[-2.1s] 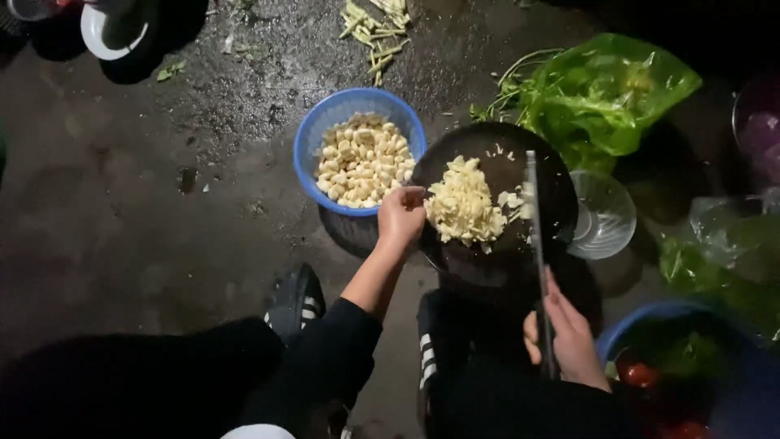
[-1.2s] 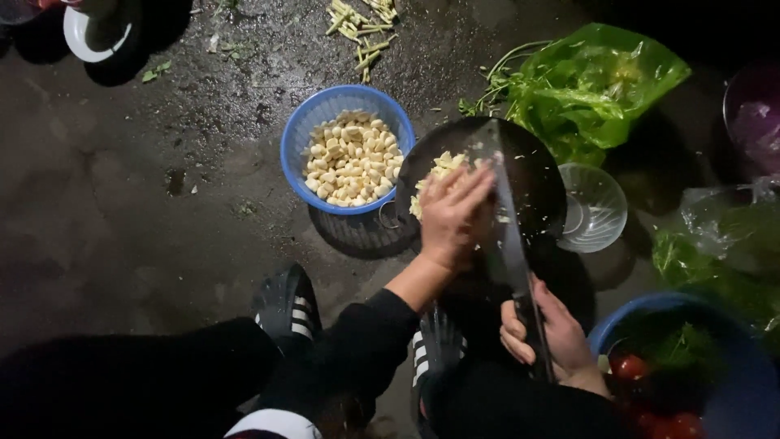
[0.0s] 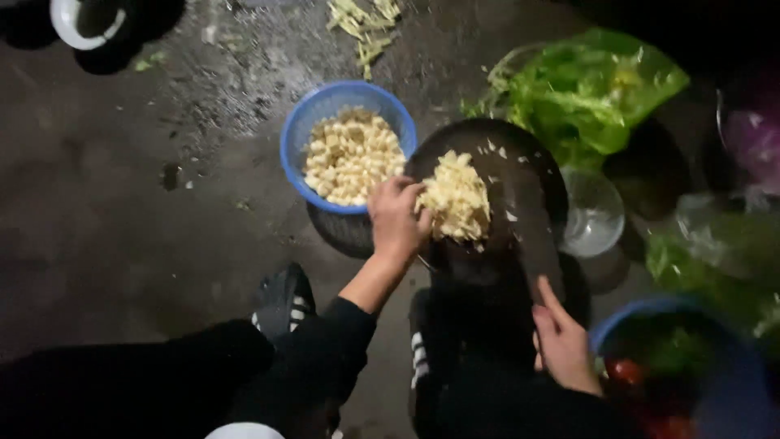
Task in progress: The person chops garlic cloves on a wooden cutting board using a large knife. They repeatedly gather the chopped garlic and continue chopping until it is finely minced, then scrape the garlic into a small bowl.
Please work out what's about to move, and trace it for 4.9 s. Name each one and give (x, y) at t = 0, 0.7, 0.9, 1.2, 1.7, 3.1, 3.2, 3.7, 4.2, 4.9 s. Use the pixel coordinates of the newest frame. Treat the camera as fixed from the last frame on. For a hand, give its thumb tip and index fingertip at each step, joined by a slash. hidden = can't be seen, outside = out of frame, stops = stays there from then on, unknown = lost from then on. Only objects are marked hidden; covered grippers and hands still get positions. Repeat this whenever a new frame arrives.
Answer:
large cleaver with black handle: (536, 250) (524, 234) (527, 234) (507, 248) (546, 260) (542, 256) (518, 253) (557, 254) (540, 253) (535, 249)
handful of peeled garlic cloves: hidden hidden hidden (356, 179) (431, 145) (457, 188) (458, 188) hidden hidden (437, 198)
left hand: (425, 205)/(422, 189) (388, 183)/(389, 155) (362, 173)/(366, 174) (356, 187)/(364, 178) (449, 151)/(447, 139) (470, 187)/(473, 182) (474, 191)/(458, 204) (524, 213)/(523, 221) (475, 196)/(460, 203) (448, 194)/(443, 198)
right hand: (539, 310)/(542, 278) (543, 288)/(536, 256) (548, 288)/(536, 258) (528, 301)/(517, 267) (567, 313)/(543, 323) (553, 302)/(537, 271) (539, 298)/(520, 269) (568, 306)/(561, 276) (526, 309)/(535, 273) (545, 298)/(535, 270)

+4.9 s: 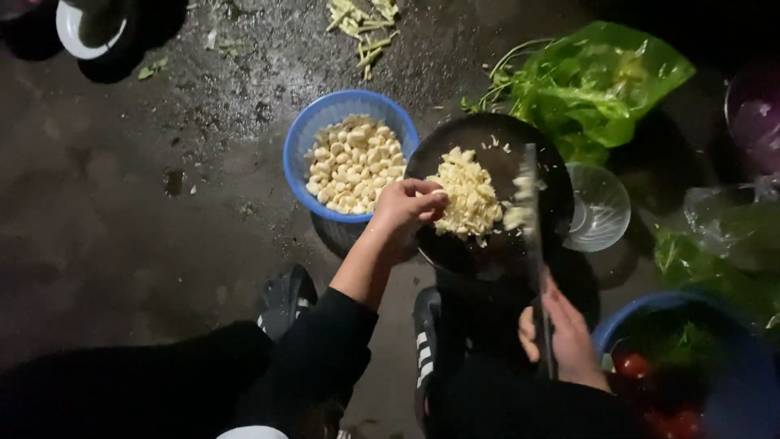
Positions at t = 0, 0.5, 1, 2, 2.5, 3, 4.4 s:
large cleaver with black handle: (536, 246) (564, 244) (518, 241) (548, 244) (564, 244) (538, 238) (526, 240)
left hand: (447, 194)/(442, 198) (519, 209)/(524, 210) (489, 197)/(490, 195) (473, 210)/(463, 215) (433, 198)/(438, 194) (490, 189)/(497, 174) (345, 188)/(347, 176)
right hand: (547, 295)/(536, 267) (582, 297)/(554, 287) (551, 301)/(529, 263) (545, 298)/(547, 263) (570, 294)/(574, 265) (555, 290)/(543, 257) (534, 282)/(530, 251)

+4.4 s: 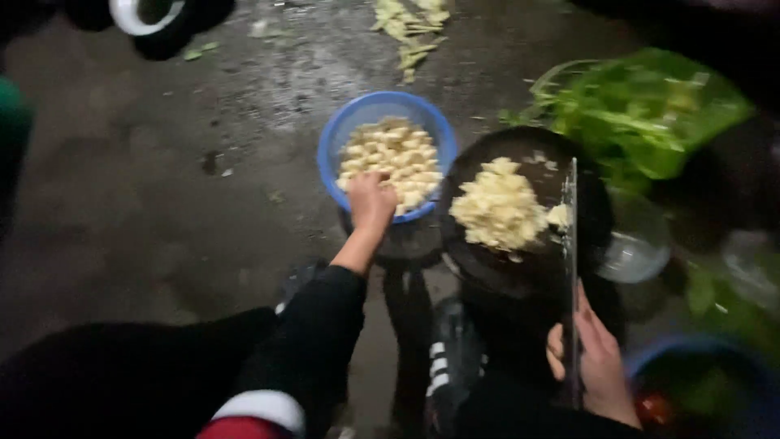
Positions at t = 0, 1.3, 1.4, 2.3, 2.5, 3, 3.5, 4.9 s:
large cleaver with black handle: (573, 266) (560, 255) (580, 261) (622, 283) (622, 272) (596, 258) (605, 270) (628, 280)
handful of peeled garlic cloves: hidden (383, 168) (384, 163) (586, 225) (571, 222) (532, 215) (489, 207) hidden
left hand: (385, 188)/(388, 176) (383, 151)/(380, 148) (387, 147)/(387, 143) (593, 233)/(580, 223) (602, 231)/(601, 204) (505, 215)/(499, 201) (494, 202)/(502, 199) (575, 227)/(575, 237)
right hand: (578, 312)/(575, 277) (562, 309)/(556, 278) (580, 313)/(566, 286) (621, 339)/(608, 346) (624, 337)/(607, 340) (583, 332)/(602, 295) (590, 333)/(608, 301) (644, 331)/(615, 350)

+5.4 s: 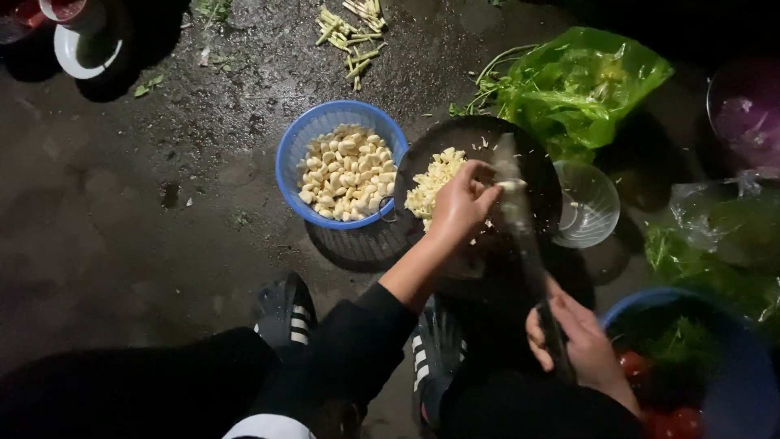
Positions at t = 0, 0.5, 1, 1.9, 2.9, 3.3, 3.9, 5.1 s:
large cleaver with black handle: (525, 241) (587, 191) (535, 237) (514, 247) (564, 251) (514, 240) (571, 245) (542, 251)
handful of peeled garlic cloves: (483, 185) (448, 200) (416, 213) (479, 180) (519, 205) hidden hidden (412, 206)
left hand: (499, 190)/(492, 173) (433, 202)/(431, 198) (421, 190)/(424, 194) (481, 169)/(482, 167) (515, 206)/(510, 218) (473, 188)/(475, 212) (508, 204)/(509, 211) (417, 201)/(422, 185)
right hand: (552, 299)/(533, 265) (557, 277)/(575, 245) (530, 290)/(537, 258) (543, 295)/(513, 273) (587, 301)/(566, 322) (554, 295)/(522, 294) (587, 310)/(563, 297) (551, 298)/(554, 270)

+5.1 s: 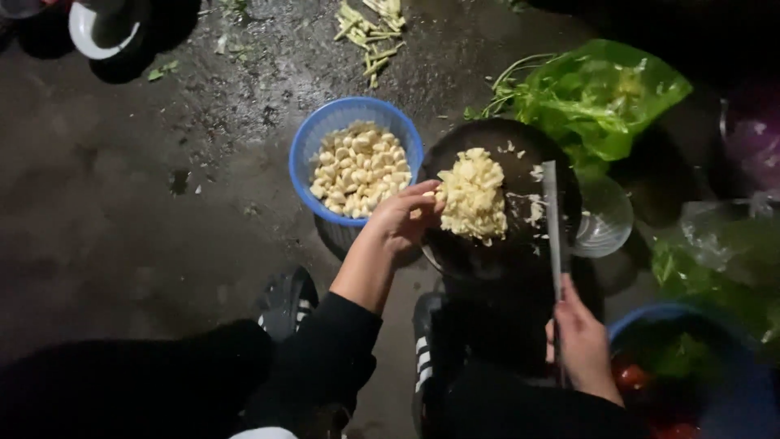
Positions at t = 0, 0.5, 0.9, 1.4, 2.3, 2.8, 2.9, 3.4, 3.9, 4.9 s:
large cleaver with black handle: (555, 256) (543, 248) (565, 255) (532, 241) (585, 239) (558, 257) (557, 253) (523, 241) (570, 246) (609, 205)
left hand: (434, 199)/(438, 183) (488, 205)/(498, 182) (527, 215)/(529, 221) (498, 236)/(524, 182) (514, 226)/(508, 222) (455, 231)/(451, 233) (459, 224)/(446, 230) (507, 180)/(502, 183) (531, 198)/(525, 207) (436, 204)/(443, 194)
right hand: (561, 303)/(565, 276) (557, 293)/(535, 283) (579, 303)/(563, 308) (559, 293)/(529, 284) (557, 311)/(577, 280) (558, 305)/(567, 277) (558, 302)/(564, 272) (549, 293)/(518, 280) (589, 304)/(563, 288) (564, 295)/(587, 267)

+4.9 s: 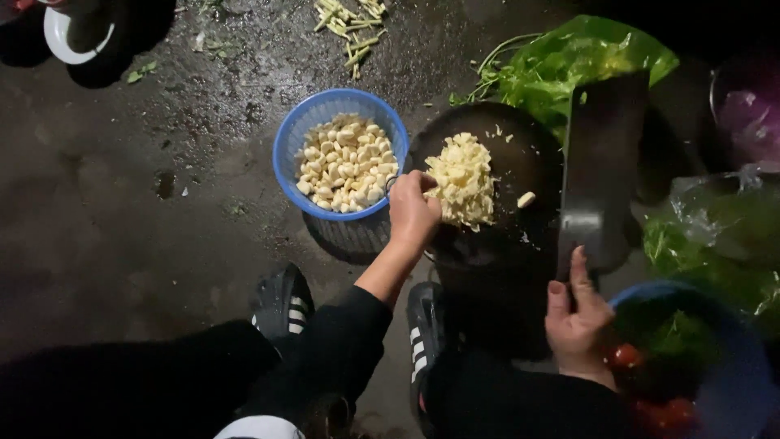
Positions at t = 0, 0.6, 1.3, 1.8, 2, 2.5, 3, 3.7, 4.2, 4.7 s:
large cleaver with black handle: (597, 193) (539, 233) (553, 240) (538, 237) (540, 236) (550, 246) (520, 235) (534, 237) (514, 237) (526, 238)
left hand: (425, 200)/(432, 188) (421, 196)/(422, 198) (514, 206)/(513, 206) (466, 194)/(473, 181) (431, 203)/(436, 179) (472, 110)/(457, 122) (504, 185)/(507, 158) (378, 198)/(377, 189) (374, 202)/(381, 196) (370, 204)/(377, 200)
right hand: (556, 285)/(578, 256) (540, 299)/(545, 268) (564, 292)/(556, 258) (520, 293)/(530, 260) (531, 294)/(537, 260) (559, 301)/(560, 268) (543, 290)/(525, 253) (537, 289)/(524, 276) (523, 289)/(507, 269) (530, 290)/(515, 276)

